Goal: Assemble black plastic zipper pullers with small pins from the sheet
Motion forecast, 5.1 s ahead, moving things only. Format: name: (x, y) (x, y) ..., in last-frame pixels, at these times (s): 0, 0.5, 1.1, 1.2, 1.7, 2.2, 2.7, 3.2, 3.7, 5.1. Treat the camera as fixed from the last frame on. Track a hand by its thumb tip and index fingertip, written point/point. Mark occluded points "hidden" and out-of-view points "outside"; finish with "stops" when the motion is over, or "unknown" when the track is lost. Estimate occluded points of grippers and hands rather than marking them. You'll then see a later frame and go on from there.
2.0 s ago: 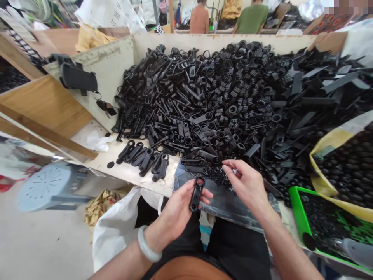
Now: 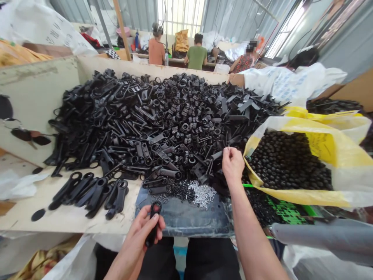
black ring-ended zipper puller: (153, 224) (153, 222) (152, 221) (152, 222) (152, 221) (152, 220) (156, 212) (160, 214) (164, 216) (131, 227)
flat black plastic cover strip: hidden hidden hidden hidden hidden (209, 140) (192, 156) (166, 219) (168, 221) (130, 234)
left hand: (163, 211)/(159, 210) (162, 208)/(157, 209) (162, 207)/(156, 208) (162, 207)/(157, 208) (162, 208)/(157, 208) (161, 208)/(157, 208) (161, 204)/(157, 202) (158, 210)/(163, 202) (162, 212)/(166, 203) (132, 222)/(142, 219)
right hand: (226, 147)/(222, 151) (250, 102)/(245, 103) (233, 120)/(229, 121) (231, 123)/(226, 124) (242, 125)/(237, 128) (212, 140)/(209, 144) (200, 156)/(197, 155) (170, 226)/(166, 213) (170, 231)/(166, 215) (170, 210)/(166, 202)

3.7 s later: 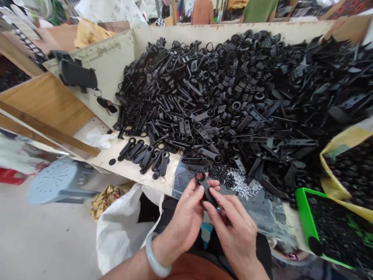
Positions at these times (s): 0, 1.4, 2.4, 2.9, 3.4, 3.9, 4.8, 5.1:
black ring-ended zipper puller: (205, 189) (176, 189) (168, 172) (165, 165) stops
black ring-ended zipper puller: hidden hidden (197, 167) (191, 167) (194, 187) (203, 197) (201, 208) (202, 224)
flat black plastic cover strip: (209, 194) (175, 193) hidden hidden hidden hidden hidden hidden
left hand: (205, 185)/(207, 178) (177, 184)/(184, 185) (191, 170)/(195, 164) (195, 166)/(197, 169) (200, 181)/(203, 178) (211, 198)/(217, 193) (208, 211)/(214, 209) (209, 225)/(218, 222)
right hand: (210, 204)/(208, 189) (211, 186)/(204, 178) (208, 168)/(208, 167) (217, 150)/(218, 143) (222, 168)/(215, 164) (216, 193)/(209, 189) (216, 206)/(205, 201) (213, 218)/(211, 193)

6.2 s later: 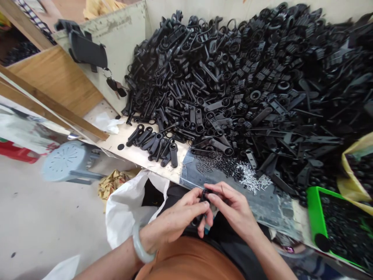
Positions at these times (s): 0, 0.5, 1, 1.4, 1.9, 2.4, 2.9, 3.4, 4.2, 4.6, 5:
black ring-ended zipper puller: (202, 205) (201, 183) (206, 187) (198, 182) (198, 186) (200, 185) (204, 191) (204, 195) (202, 190) (200, 185) (201, 187)
small metal pin: hidden hidden hidden (216, 185) (212, 189) (215, 189) (219, 190) (211, 195) (206, 190) hidden hidden
left hand: (213, 205)/(215, 200) (199, 182)/(201, 185) (204, 185)/(208, 185) (215, 183)/(211, 189) (217, 188)/(209, 192) (217, 187)/(210, 189) (221, 187)/(214, 195) (212, 211)/(212, 203) (208, 193)/(209, 197) (206, 188)/(208, 192) (207, 189)/(207, 194)
right hand: (209, 195)/(203, 188) (242, 179)/(238, 180) (231, 174)/(226, 176) (222, 186)/(218, 187) (218, 190)/(215, 193) (218, 191)/(215, 190) (222, 192)/(220, 190) (217, 196)/(214, 192) (215, 197)/(205, 192) (227, 198)/(213, 181) (222, 199)/(208, 192)

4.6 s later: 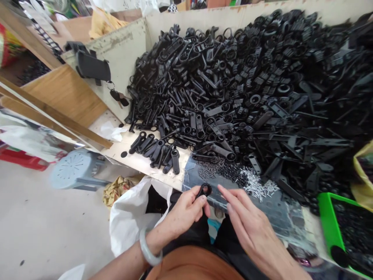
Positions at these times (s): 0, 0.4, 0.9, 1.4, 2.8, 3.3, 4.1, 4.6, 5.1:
black ring-ended zipper puller: (202, 193) (204, 194) (205, 196) (204, 197) (212, 190) (210, 191) (207, 189) (189, 189) (173, 161)
left hand: (208, 195)/(211, 199) (210, 196)/(211, 202) (211, 197)/(211, 202) (211, 198)/(208, 202) (212, 194)/(214, 178) (206, 194)/(217, 182) (217, 189)/(218, 187) (185, 192)/(194, 187) (166, 154)/(169, 147)
right hand: (230, 206)/(216, 189) (225, 207)/(210, 200) (224, 206)/(212, 200) (224, 206)/(211, 200) (242, 189)/(236, 177) (223, 211)/(219, 209) (223, 209)/(218, 197) (196, 199)/(193, 182) (173, 171)/(174, 155)

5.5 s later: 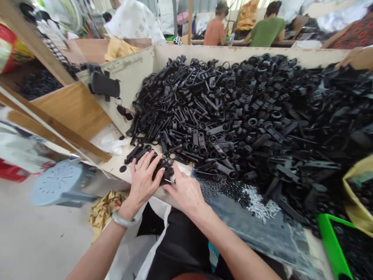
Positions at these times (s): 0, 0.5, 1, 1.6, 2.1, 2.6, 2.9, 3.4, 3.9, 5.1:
black ring-ended zipper puller: (204, 175) (209, 174) (215, 230) (206, 216) (213, 218) (218, 231) (222, 226) (221, 229) (229, 241) (207, 227)
left hand: (162, 169)/(163, 156) (167, 171)/(170, 159) (207, 195)/(216, 201) (222, 202)/(215, 202) (218, 204)/(225, 206) (226, 223)/(233, 222) (235, 228)/(237, 228) (234, 235)/(234, 238) (239, 250)/(239, 256) (214, 237)/(214, 216)
right hand: (164, 185)/(171, 164) (221, 176)/(221, 177) (231, 207)/(221, 203) (235, 153)/(235, 156) (234, 201)/(234, 198) (236, 229)/(231, 226) (240, 231)/(232, 231) (240, 238)/(228, 224) (258, 262)/(240, 244) (219, 224)/(212, 209)

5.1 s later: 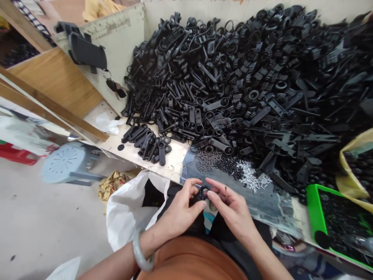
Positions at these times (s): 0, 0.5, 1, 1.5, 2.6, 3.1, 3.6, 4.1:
black ring-ended zipper puller: (199, 196) (198, 194) (201, 195) (194, 188) (193, 180) (192, 182) (193, 185) (196, 183)
small metal pin: hidden hidden hidden hidden (218, 179) (207, 182) (208, 186) (210, 186)
left hand: (204, 203)/(206, 186) (210, 202)/(205, 190) (214, 200)/(208, 193) (203, 191)/(202, 190) (207, 179)/(204, 182) (207, 180)/(203, 186) (210, 183)/(204, 189) (213, 183)/(205, 189)
right hand: (209, 192)/(204, 181) (209, 188)/(200, 182) (209, 193)/(200, 183) (222, 183)/(216, 177) (222, 175)/(218, 177) (210, 178)/(206, 181) (211, 183)/(207, 186) (214, 182)/(208, 185)

